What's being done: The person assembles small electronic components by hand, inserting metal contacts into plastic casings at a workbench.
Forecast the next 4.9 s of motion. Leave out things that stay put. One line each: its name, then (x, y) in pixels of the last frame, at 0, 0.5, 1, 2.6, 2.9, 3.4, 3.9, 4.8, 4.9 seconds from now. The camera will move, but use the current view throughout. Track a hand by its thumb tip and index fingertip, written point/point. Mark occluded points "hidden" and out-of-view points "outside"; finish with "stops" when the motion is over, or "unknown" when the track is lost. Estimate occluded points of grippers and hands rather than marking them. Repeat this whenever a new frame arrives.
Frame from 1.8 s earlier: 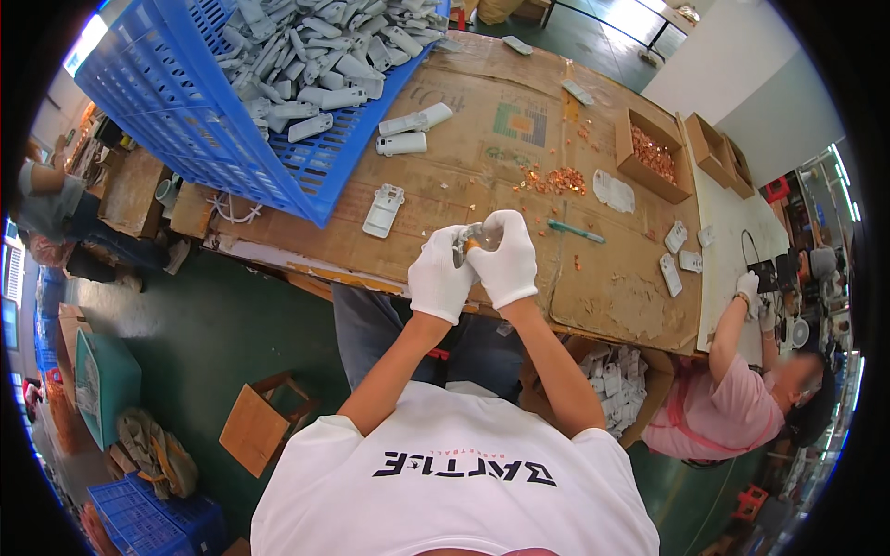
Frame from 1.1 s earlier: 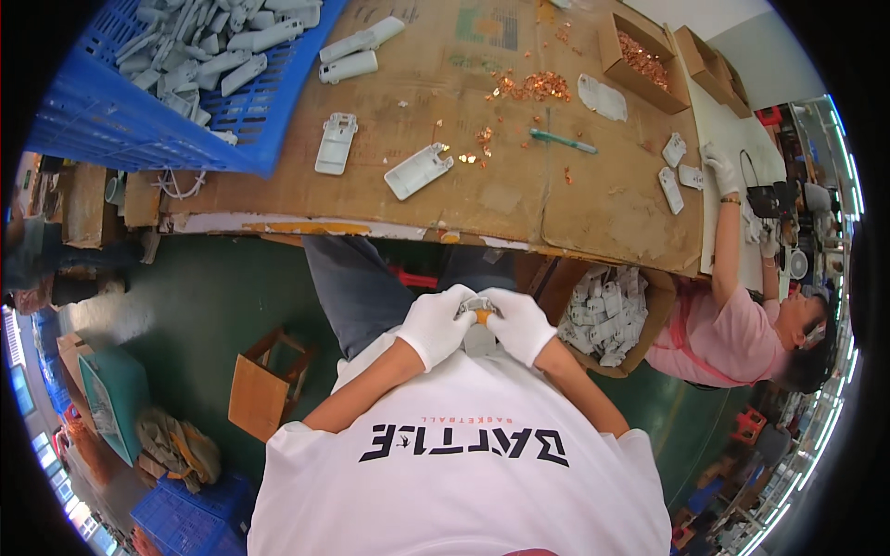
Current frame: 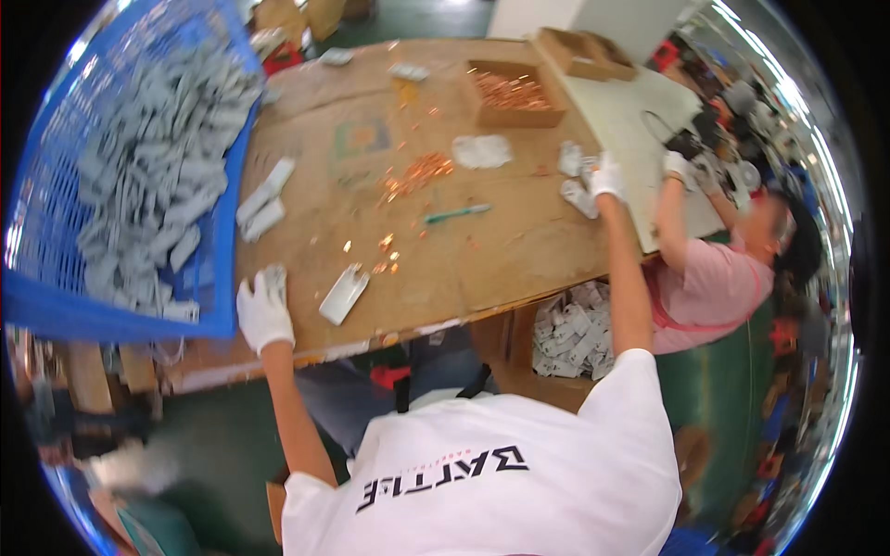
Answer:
light grey plastic casing: (274, 285) (284, 295) (287, 293) (417, 359) (447, 406) (443, 393) (444, 397) (434, 345) (437, 336)
left hand: (269, 291)/(256, 278) (279, 296)/(255, 280) (273, 295)/(263, 282) (409, 368)/(397, 346) (436, 406)/(435, 393) (426, 388)/(428, 379) (426, 393)/(427, 385) (422, 332)/(421, 320) (421, 320)/(418, 304)
right hand: (585, 163)/(590, 150) (397, 263)/(389, 259) (395, 266)/(392, 265) (409, 355)/(406, 342) (443, 397)/(444, 389) (450, 402)/(445, 387) (448, 404)/(441, 387) (448, 351)/(434, 334) (456, 330)/(442, 315)

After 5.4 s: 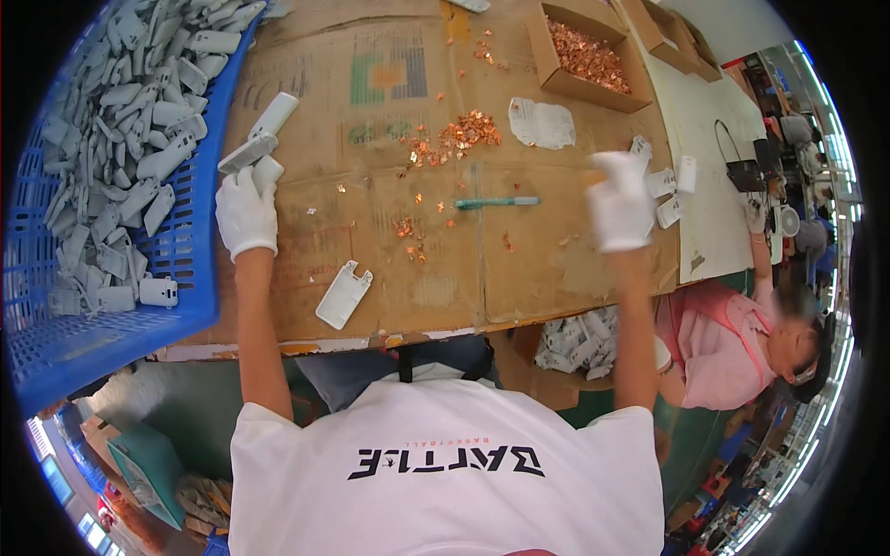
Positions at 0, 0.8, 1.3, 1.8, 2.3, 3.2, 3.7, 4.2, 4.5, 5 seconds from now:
light grey plastic casing: (264, 174) (298, 222) (318, 229) (377, 285) (432, 394) (442, 406) (664, 204) (672, 198) stops
light grey plastic casing: (248, 153) (248, 153) (248, 153) (248, 153) (248, 153) (254, 161) (258, 165) (268, 194) (330, 223) (375, 256)
left hand: (267, 186)/(248, 163) (282, 231)/(284, 228) (310, 225)/(299, 201) (386, 278)/(367, 254) (429, 388)/(428, 374) (433, 396)/(432, 384) (283, 191)/(271, 163) (267, 183)/(254, 177) (320, 219)/(315, 189) (370, 266)/(355, 231)
right hand: (602, 183)/(605, 164) (454, 213)/(459, 204) (411, 233)/(407, 225) (392, 265)/(387, 254) (440, 381)/(438, 372) (454, 411)/(445, 394) (664, 205)/(667, 194) (481, 183)/(477, 171) (474, 178)/(475, 171) (382, 261)/(366, 256)

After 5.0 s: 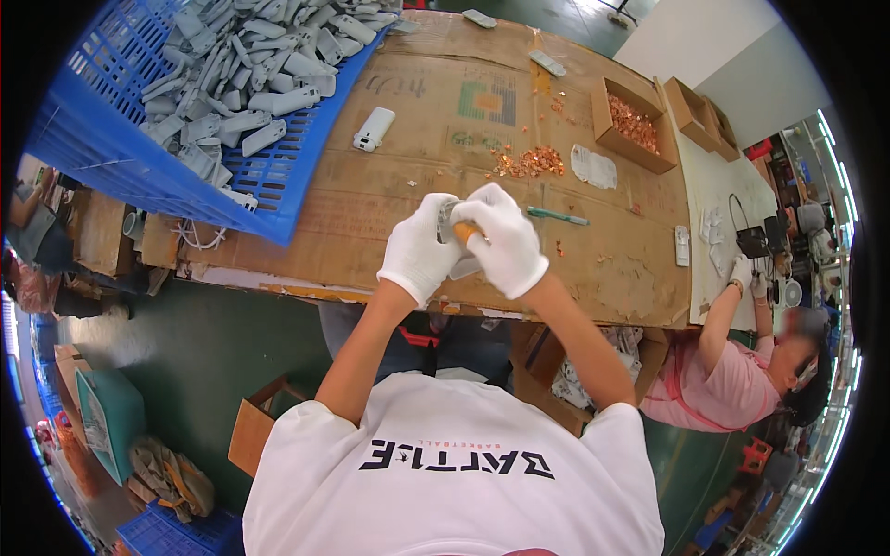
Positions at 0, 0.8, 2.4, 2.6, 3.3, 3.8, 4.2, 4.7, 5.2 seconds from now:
light grey plastic casing: (455, 236) (470, 389) (669, 236) stops
light grey plastic casing: (374, 128) (374, 128) (358, 148) (364, 189) (440, 263) (453, 308) (471, 383) (468, 383) (664, 201)
left hand: (456, 236)/(451, 206) (461, 382)/(462, 366) (361, 139)/(368, 125) (362, 176)/(341, 175) (441, 261)/(432, 231) (459, 306)/(447, 286) (464, 383)/(463, 368) (460, 367)/(459, 361) (314, 127)/(292, 107)
right hand: (473, 228)/(465, 219) (472, 375)/(472, 371) (531, 180)/(526, 179) (534, 181)/(533, 181) (458, 259)/(453, 247) (467, 290)/(462, 277) (475, 376)/(473, 368) (476, 382)/(469, 362) (646, 209)/(649, 193)

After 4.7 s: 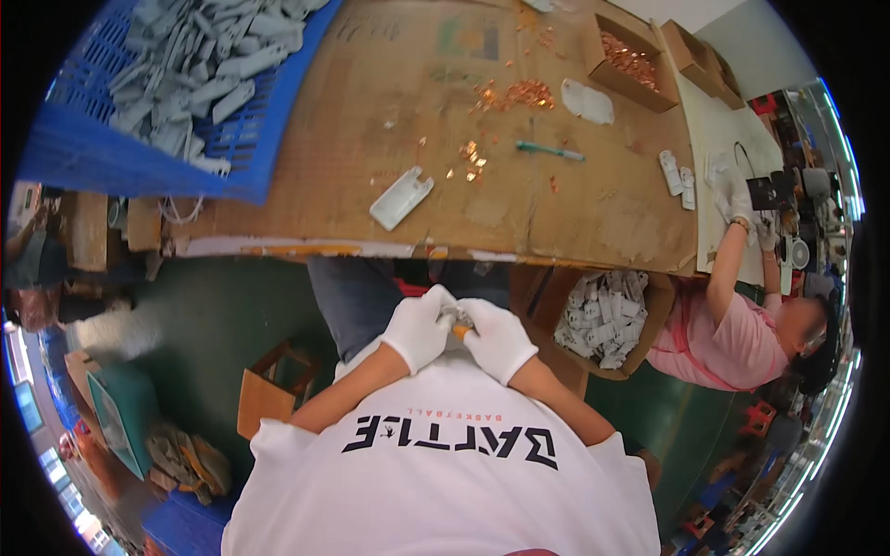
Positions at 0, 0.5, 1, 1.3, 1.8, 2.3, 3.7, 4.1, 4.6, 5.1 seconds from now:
light grey plastic casing: (458, 331) (661, 132) (655, 161) stops
light grey plastic casing: hidden (248, 77) (313, 107) (345, 133) (335, 137) (387, 154) (463, 188) (478, 154) (640, 136) (640, 136)
left hand: (449, 314)/(448, 307) (279, 86)/(255, 70) (344, 124)/(345, 101) (360, 134)/(355, 104) (337, 134)/(336, 121) (376, 148)/(364, 142) (457, 179)/(458, 170) (468, 141)/(463, 104) (257, 76)/(238, 58) (275, 82)/(256, 86)
right hand: (467, 329)/(458, 308) (642, 143)/(644, 126) (516, 128)/(510, 122) (517, 119)/(513, 119) (508, 134)/(505, 124) (395, 147)/(389, 134) (475, 210)/(477, 170) (517, 151)/(507, 121) (518, 112)/(508, 95) (479, 120)/(476, 117)

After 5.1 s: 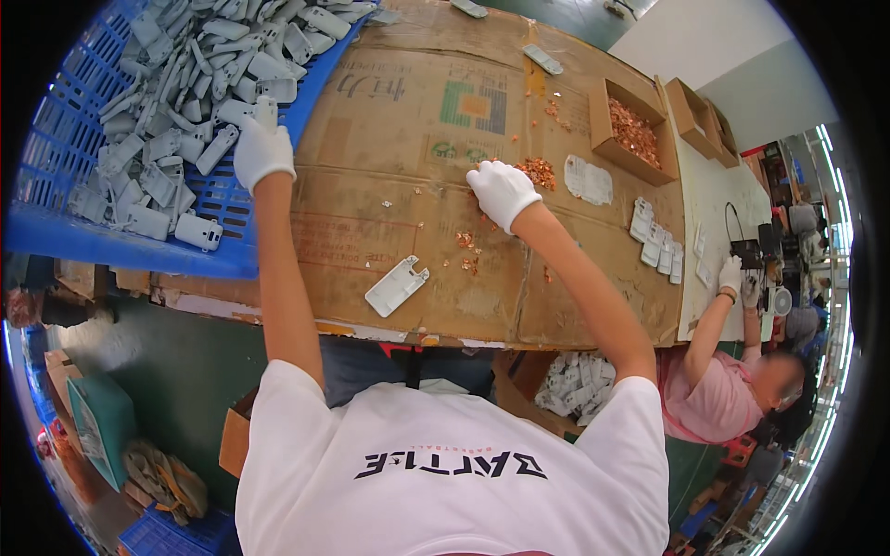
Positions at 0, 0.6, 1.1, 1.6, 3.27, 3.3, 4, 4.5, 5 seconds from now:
light grey plastic casing: (261, 117) (466, 273) (478, 296) (469, 405) (641, 217) stops
light grey plastic casing: hidden hidden hidden hidden hidden hidden (399, 120) (410, 199) (474, 292)
light grey plastic casing: hidden hidden hidden hidden (336, 106) (345, 110) (349, 93) stops
light grey plastic casing: hidden hidden hidden hidden (255, 164) (256, 167) (298, 175) stops
light grey plastic casing: hidden hidden hidden hidden (299, 101) (304, 105) (336, 132) stops
left hand: (277, 128)/(256, 130) (459, 273)/(461, 249) (477, 301)/(478, 267) (457, 400)/(461, 390) (322, 119)/(298, 111) (325, 127)/(303, 115) (398, 139)/(399, 132) (402, 188)/(398, 163) (471, 283)/(472, 243)
right hand: (483, 191)/(480, 187) (489, 275)/(493, 259) (498, 295)/(497, 280) (476, 402)/(476, 391) (494, 201)/(482, 188) (480, 198)/(468, 186) (437, 193)/(435, 191) (445, 217)/(436, 203) (503, 268)/(502, 258)

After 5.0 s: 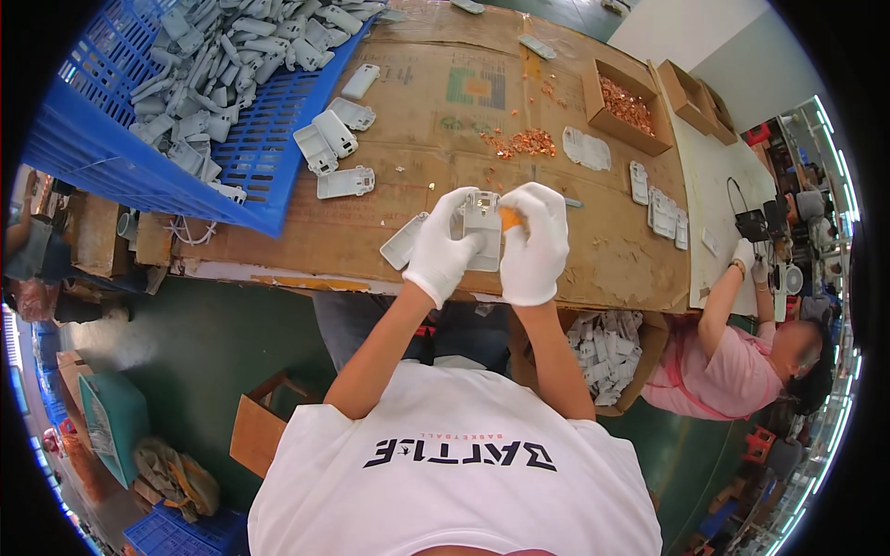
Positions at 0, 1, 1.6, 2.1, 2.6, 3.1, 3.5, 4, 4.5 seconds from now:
light grey plastic casing: (345, 182) (345, 182) (345, 182) (356, 180) (352, 188) (354, 223) (352, 225) (461, 275) (469, 323)
light grey plastic casing: (481, 231) (473, 368) (473, 363) (654, 220) (639, 219) stops
left hand: (479, 237)/(479, 201) (458, 362)/(462, 353) (461, 353)/(460, 347) (367, 193)/(361, 160) (356, 179)/(348, 176) (352, 221)/(346, 183) (346, 229)/(336, 188) (465, 287)/(460, 258) (466, 331)/(466, 306)
right hand: (508, 215)/(506, 201) (477, 358)/(478, 349) (481, 371)/(469, 340) (656, 212)/(654, 200) (492, 224)/(494, 215) (477, 216)/(479, 213) (486, 218)/(487, 215) (475, 288)/(466, 270) (477, 319)/(480, 300)

